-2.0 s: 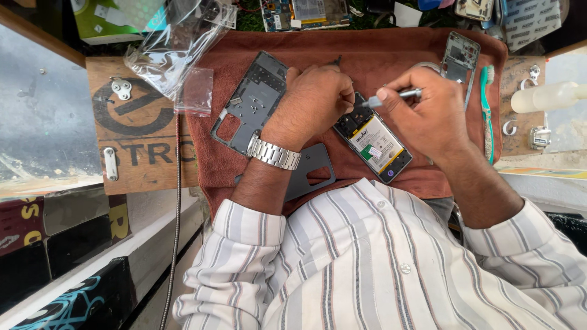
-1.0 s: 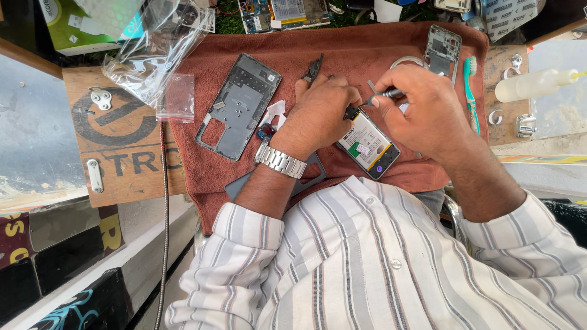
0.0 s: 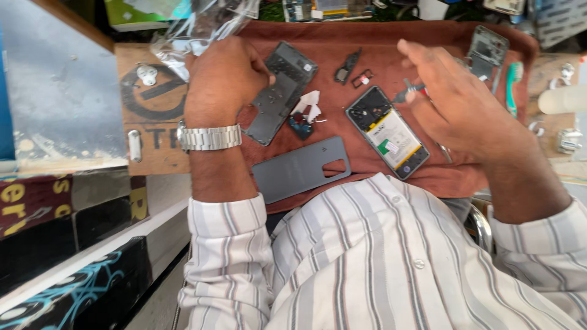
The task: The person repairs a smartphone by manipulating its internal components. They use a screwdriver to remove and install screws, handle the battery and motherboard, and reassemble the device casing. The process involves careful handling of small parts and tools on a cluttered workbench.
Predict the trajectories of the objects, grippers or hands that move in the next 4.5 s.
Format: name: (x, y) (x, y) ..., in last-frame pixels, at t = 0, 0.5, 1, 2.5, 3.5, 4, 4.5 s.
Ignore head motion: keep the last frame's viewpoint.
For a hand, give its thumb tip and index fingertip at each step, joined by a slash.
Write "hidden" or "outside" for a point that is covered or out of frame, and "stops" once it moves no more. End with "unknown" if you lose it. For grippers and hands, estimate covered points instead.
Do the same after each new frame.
silver precision screwdriver: (412, 92) (411, 95) (412, 98) (415, 92) (430, 93) (426, 96) (421, 98)
left hand: (269, 81)/(263, 80) (269, 96)/(254, 74) (271, 100)/(256, 78) (373, 80)/(355, 84) (382, 111)/(373, 103) (381, 110)/(371, 103) (376, 107)/(369, 101)
right hand: (410, 95)/(403, 49) (405, 100)/(413, 80) (402, 97)/(403, 81) (404, 84)/(417, 90) (431, 85)/(435, 88) (424, 91)/(427, 89) (414, 103)/(422, 92)

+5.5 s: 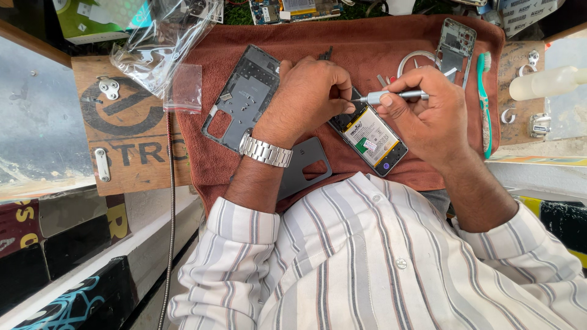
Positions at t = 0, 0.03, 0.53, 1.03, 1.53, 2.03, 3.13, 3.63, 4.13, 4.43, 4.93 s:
silver precision screwdriver: (390, 97) (390, 97) (362, 109) (358, 113) (343, 119) hidden hidden (392, 95) (397, 98) (404, 99) (432, 104)
left hand: (352, 110)/(344, 103) (353, 111)/(345, 102) (315, 116)/(333, 115) (319, 121)/(330, 121) (263, 73)/(267, 77) (251, 104)/(239, 89) (306, 88)/(305, 91) (344, 107)/(343, 105) (354, 106)/(351, 102) (360, 107)/(357, 102) (351, 167)/(383, 105)
right hand: (384, 97)/(391, 89) (384, 97)/(391, 90) (360, 115)/(360, 105) (357, 120)/(351, 112) (343, 120)/(327, 100) (339, 114)/(331, 84) (331, 112)/(334, 110) (392, 85)/(394, 80) (391, 104)/(398, 88) (398, 103)/(406, 88) (429, 106)/(451, 86)

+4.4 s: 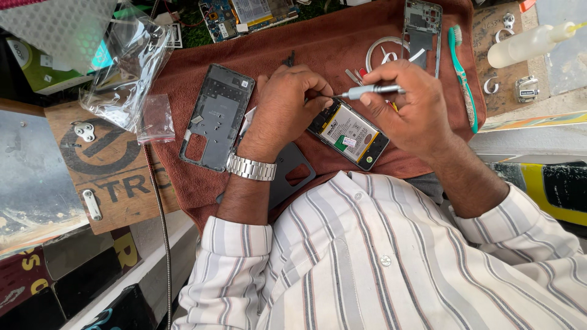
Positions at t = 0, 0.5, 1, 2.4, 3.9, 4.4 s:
silver precision screwdriver: (369, 91) (400, 90) (411, 98) (372, 88) (377, 85) (390, 95)
opened smartphone with white and yellow battery: (349, 129) (346, 129) (321, 115) (309, 119) stops
left hand: (331, 104)/(327, 99) (334, 164)/(353, 98) (325, 145)/(310, 84) (203, 88)/(198, 90) (313, 87)/(306, 86) (345, 110)/(345, 104)
right hand: (364, 96)/(369, 79) (398, 92)/(416, 69) (401, 98)/(416, 76) (387, 92)/(368, 70) (370, 77)/(373, 71) (390, 89)/(395, 72)

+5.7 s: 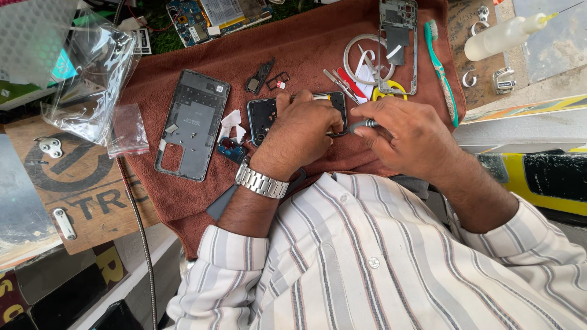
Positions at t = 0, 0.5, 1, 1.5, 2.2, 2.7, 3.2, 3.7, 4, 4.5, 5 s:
silver precision screwdriver: (361, 125) (355, 127) (349, 130) (344, 128) hidden hidden (345, 118) (346, 124) (349, 119) (380, 96) (368, 94)
left hand: (327, 144)/(336, 137) (322, 136)/(329, 125) (167, 132)/(164, 128) (201, 132)/(176, 117) (214, 119)/(210, 125) (266, 64)/(255, 50) (247, 22)/(232, 2) (247, 17)/outside (269, 26)/(258, 20) (329, 118)/(327, 112) (333, 114)/(331, 105)
right hand: (360, 133)/(356, 113) (352, 128)/(344, 106) (359, 135)/(362, 123) (344, 135)/(339, 116) (327, 166)/(316, 149) (355, 140)/(351, 128) (350, 124)/(346, 113) (349, 124)/(344, 110) (351, 127)/(341, 106) (375, 97)/(374, 77) (369, 103)/(366, 82)

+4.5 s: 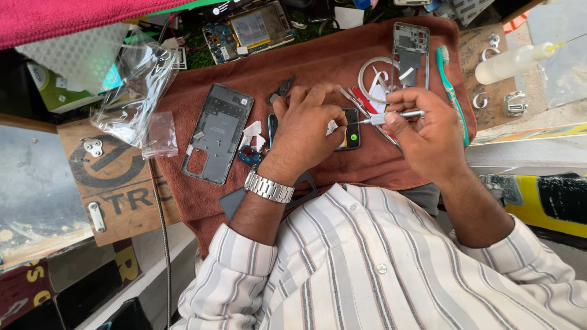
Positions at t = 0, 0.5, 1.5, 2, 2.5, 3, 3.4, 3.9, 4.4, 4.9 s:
silver precision screwdriver: (391, 117) (380, 115) (358, 102) (354, 107) (356, 108) (357, 107) (367, 106) (380, 105) (388, 122) (382, 128)
left hand: (341, 135)/(340, 129) (346, 131)/(344, 123) (326, 127)/(333, 108) (217, 142)/(200, 133) (221, 133)/(201, 129) (325, 113)/(318, 116) (339, 114)/(334, 115) (344, 119)/(343, 116) (355, 141)/(357, 131) (353, 149)/(360, 137)
right hand: (386, 118)/(386, 99) (380, 124)/(378, 104) (368, 102)/(356, 83) (357, 106)/(353, 78) (355, 103)/(355, 87) (356, 102)/(348, 77) (357, 104)/(349, 88) (378, 98)/(376, 79) (389, 121)/(384, 102) (386, 134)/(375, 115)

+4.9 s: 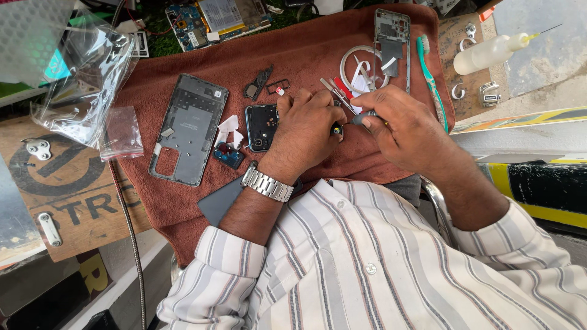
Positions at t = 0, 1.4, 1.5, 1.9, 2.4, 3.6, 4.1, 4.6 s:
silver precision screwdriver: (363, 116) (352, 123) (351, 122) (350, 124) (355, 121) (370, 112) (362, 117) (368, 120)
left hand: (335, 140)/(342, 127) (181, 130)/(171, 124) (189, 136)/(173, 124) (234, 101)/(229, 99) (330, 107)/(325, 99) (339, 120)/(335, 114) (340, 120)/(335, 115) (342, 132)/(340, 126)
right hand: (367, 122)/(355, 103) (357, 130)/(345, 95) (354, 122)/(348, 99) (357, 126)/(345, 96) (359, 126)/(348, 108) (373, 120)/(371, 100) (372, 124)/(367, 108) (371, 126)/(371, 113)

